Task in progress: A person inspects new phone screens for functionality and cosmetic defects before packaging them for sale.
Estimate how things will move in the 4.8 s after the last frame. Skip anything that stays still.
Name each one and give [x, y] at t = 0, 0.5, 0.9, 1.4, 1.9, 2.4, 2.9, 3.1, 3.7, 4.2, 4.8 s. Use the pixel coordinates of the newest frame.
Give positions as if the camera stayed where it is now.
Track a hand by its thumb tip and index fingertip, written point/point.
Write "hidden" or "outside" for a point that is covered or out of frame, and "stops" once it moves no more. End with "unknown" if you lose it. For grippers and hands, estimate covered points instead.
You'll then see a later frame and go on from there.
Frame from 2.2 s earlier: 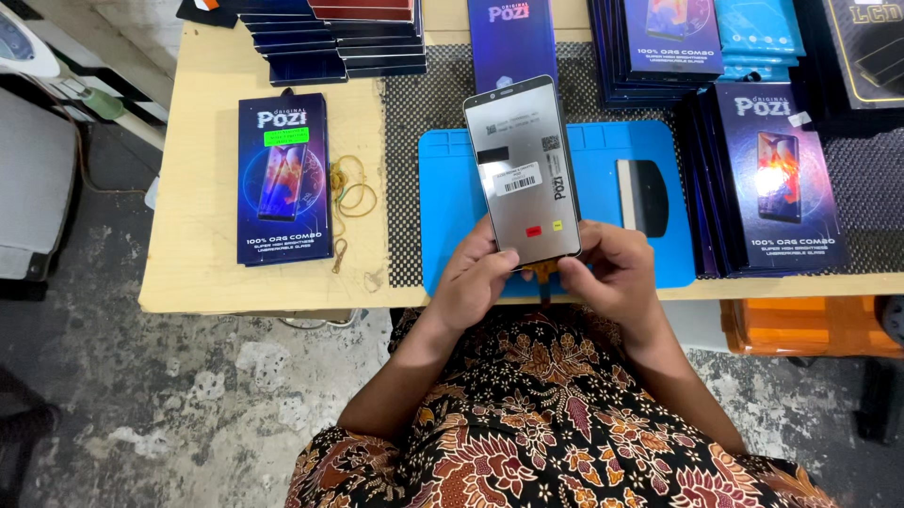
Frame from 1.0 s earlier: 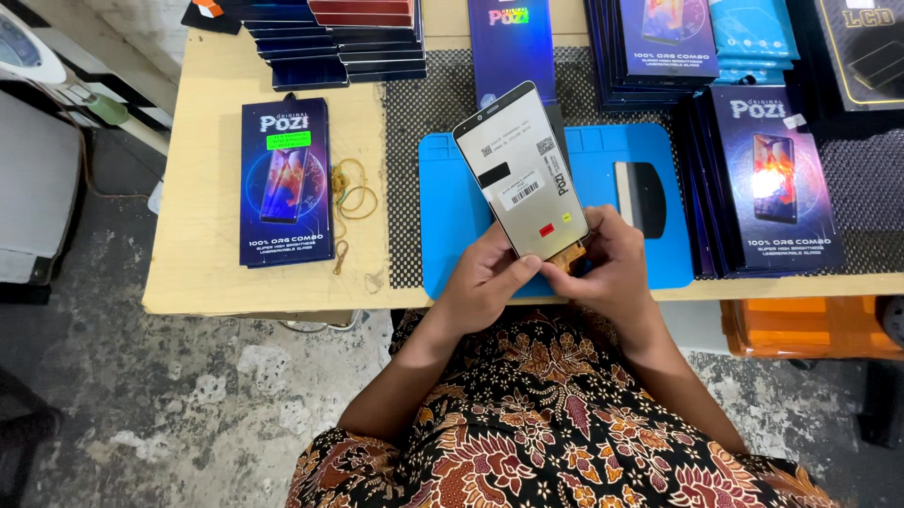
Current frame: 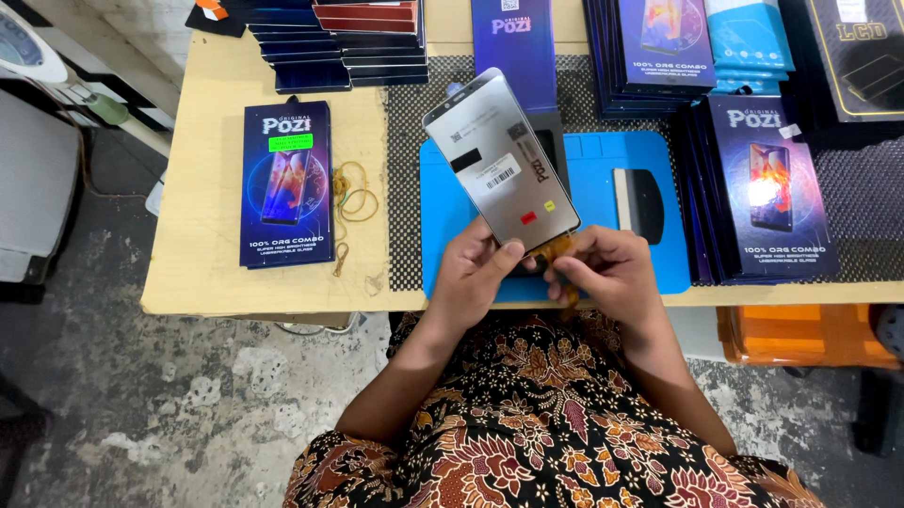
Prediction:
phone screen with flex cable: [503, 165] [514, 171] [492, 160] [476, 157] [482, 161] [528, 192] [528, 191] [529, 191] [530, 193] [533, 195] [538, 200]
left hand: [520, 246]/[529, 228] [527, 254]/[537, 235] [513, 239]/[521, 217] [502, 232]/[508, 202] [506, 236]/[512, 202] [507, 258]/[519, 212] [515, 261]/[516, 209] [517, 268]/[515, 211] [522, 256]/[523, 207] [533, 270]/[529, 212] [533, 281]/[529, 219]
right hand: [551, 261]/[559, 271] [555, 273]/[559, 282] [558, 289]/[557, 289] [569, 312]/[561, 297] [590, 318]/[587, 302] [517, 282]/[517, 248] [521, 254]/[525, 227] [522, 255]/[524, 229] [523, 251]/[528, 234] [541, 250]/[532, 240] [558, 213]/[554, 224]

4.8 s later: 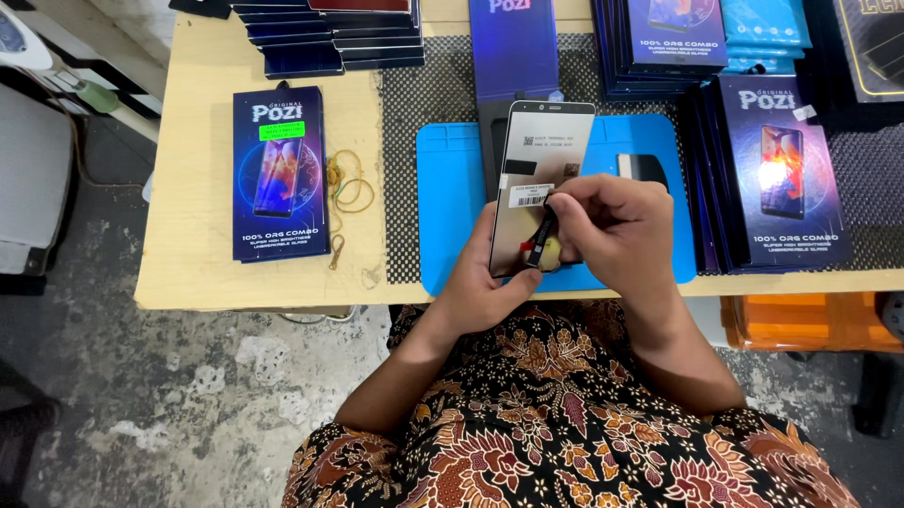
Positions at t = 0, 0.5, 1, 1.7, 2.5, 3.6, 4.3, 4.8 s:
phone screen with flex cable: [538, 185] [520, 178] [517, 176] [535, 183] [548, 186] [498, 163] stops
left hand: [533, 269]/[529, 205] [528, 257]/[520, 197] [531, 269]/[525, 204] [539, 279]/[535, 204] [541, 265]/[544, 206] [520, 229]/[506, 175] [515, 221]/[513, 186] [503, 211]/[504, 172]
right hand: [559, 198]/[555, 210] [550, 222]/[552, 223] [560, 314]/[562, 307] [572, 242]/[565, 233] [554, 259]/[558, 256] [523, 223]/[528, 233] [539, 216]/[563, 197] [546, 230]/[568, 161]

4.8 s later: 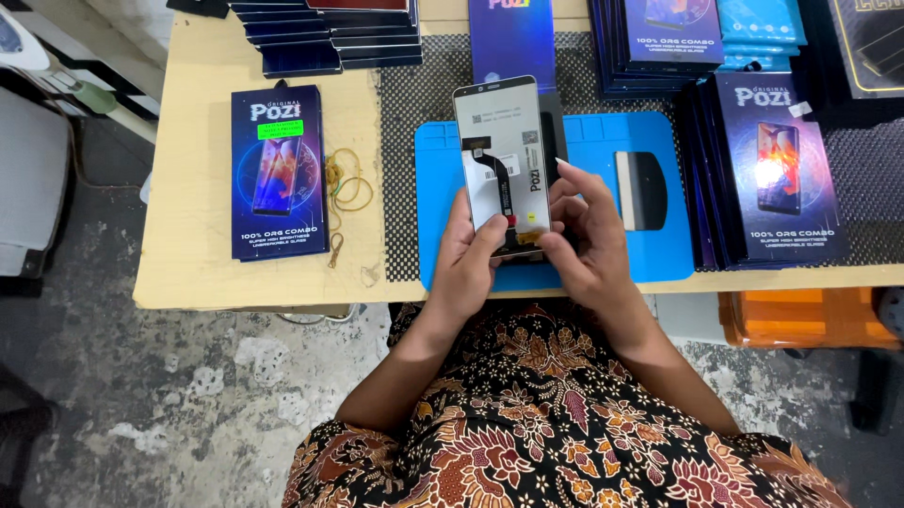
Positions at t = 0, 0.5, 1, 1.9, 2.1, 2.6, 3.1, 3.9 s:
left hand: [503, 213]/[504, 173] [521, 233]/[514, 177] [521, 220]/[510, 180] [524, 225]/[503, 186] [530, 228]/[505, 184] [522, 229]/[495, 169] [519, 229]/[482, 155] [513, 248]/[496, 214]
right hand: [546, 231]/[568, 163] [532, 235]/[555, 164] [507, 255]/[558, 150] [505, 265]/[555, 173] [515, 259]/[557, 176] [524, 253]/[552, 197] [542, 249]/[550, 215] [546, 275]/[533, 262]

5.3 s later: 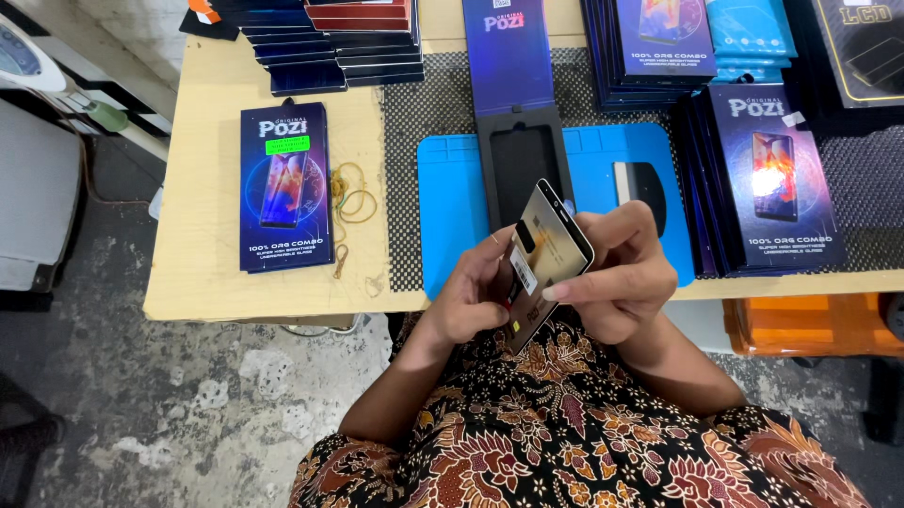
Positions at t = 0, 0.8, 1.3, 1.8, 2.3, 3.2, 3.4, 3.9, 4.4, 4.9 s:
phone screen with flex cable: [544, 262] [544, 264] [539, 240] [532, 208] [547, 199] [556, 205] [549, 210] [528, 255] [520, 275] [519, 278]
left hand: [515, 326]/[548, 218] [511, 317]/[547, 214] [521, 295]/[529, 201] [533, 282]/[512, 189] [567, 300]/[505, 195] [572, 309]/[588, 291] [569, 315]/[585, 299] [542, 296]/[549, 283] [473, 275]/[478, 261] [467, 286]/[479, 235]
right hand: [569, 288]/[552, 296] [591, 284]/[553, 222] [592, 231]/[581, 199] [557, 229]/[604, 149] [561, 223]/[611, 136] [576, 225]/[575, 143] [567, 238]/[560, 155] [549, 267]/[518, 186] [544, 281]/[503, 212] [546, 285]/[503, 219]

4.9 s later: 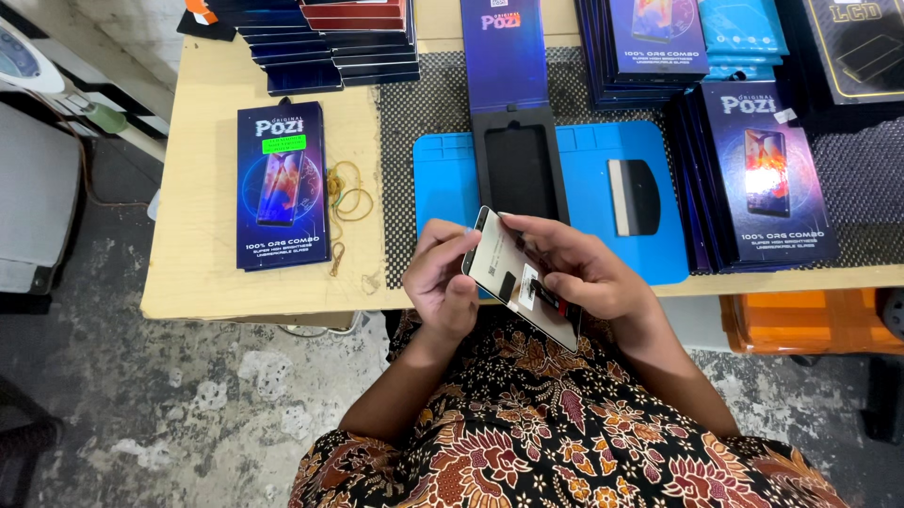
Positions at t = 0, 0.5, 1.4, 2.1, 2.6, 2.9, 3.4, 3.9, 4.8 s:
phone screen with flex cable: [518, 277] [523, 274] [521, 269] [553, 213] [507, 179] [539, 182] [583, 168] [632, 145] [533, 198]
left hand: [467, 284]/[478, 234] [478, 284]/[480, 271] [502, 287]/[511, 296] [550, 294]/[514, 208] [513, 241]/[494, 191] [542, 245]/[530, 189] [545, 254]/[521, 192] [541, 264]/[539, 206] [526, 258]/[519, 200]
right hand: [544, 284]/[502, 218] [545, 277]/[508, 209] [549, 271]/[517, 206] [576, 232]/[589, 155] [558, 246]/[549, 188] [547, 267]/[537, 193] [589, 211]/[587, 160] [644, 187]/[658, 134] [558, 214]/[549, 180]

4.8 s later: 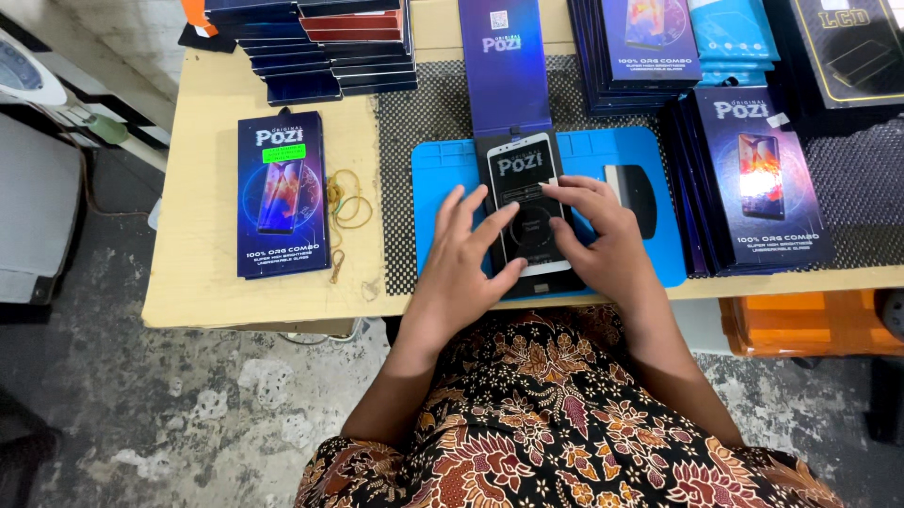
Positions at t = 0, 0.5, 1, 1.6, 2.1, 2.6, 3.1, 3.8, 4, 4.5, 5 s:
blue Pozi flip-lid box: [514, 128] [513, 135] [513, 135] [515, 138] [526, 146] [529, 211] [530, 210] [604, 150] [643, 100] outside outside
left hand: [524, 264]/[515, 207] [530, 272]/[531, 222] [543, 295]/[532, 241] [541, 288]/[536, 238] [540, 290]/[515, 228] [520, 309]/[479, 209] [516, 317]/[495, 221] [562, 264]/[581, 220] [594, 227]/[608, 171] [632, 94]/[644, 49] [620, 78]/[629, 1]
right hand: [555, 220]/[545, 187] [549, 230]/[533, 202] [547, 238]/[533, 208] [534, 149]/[546, 82] [549, 142]/[581, 80] [578, 286]/[566, 235] [564, 295]/[560, 243] [628, 261]/[639, 204] [663, 229]/[681, 153] [699, 101]/[698, 41] [693, 96]/[687, 23]

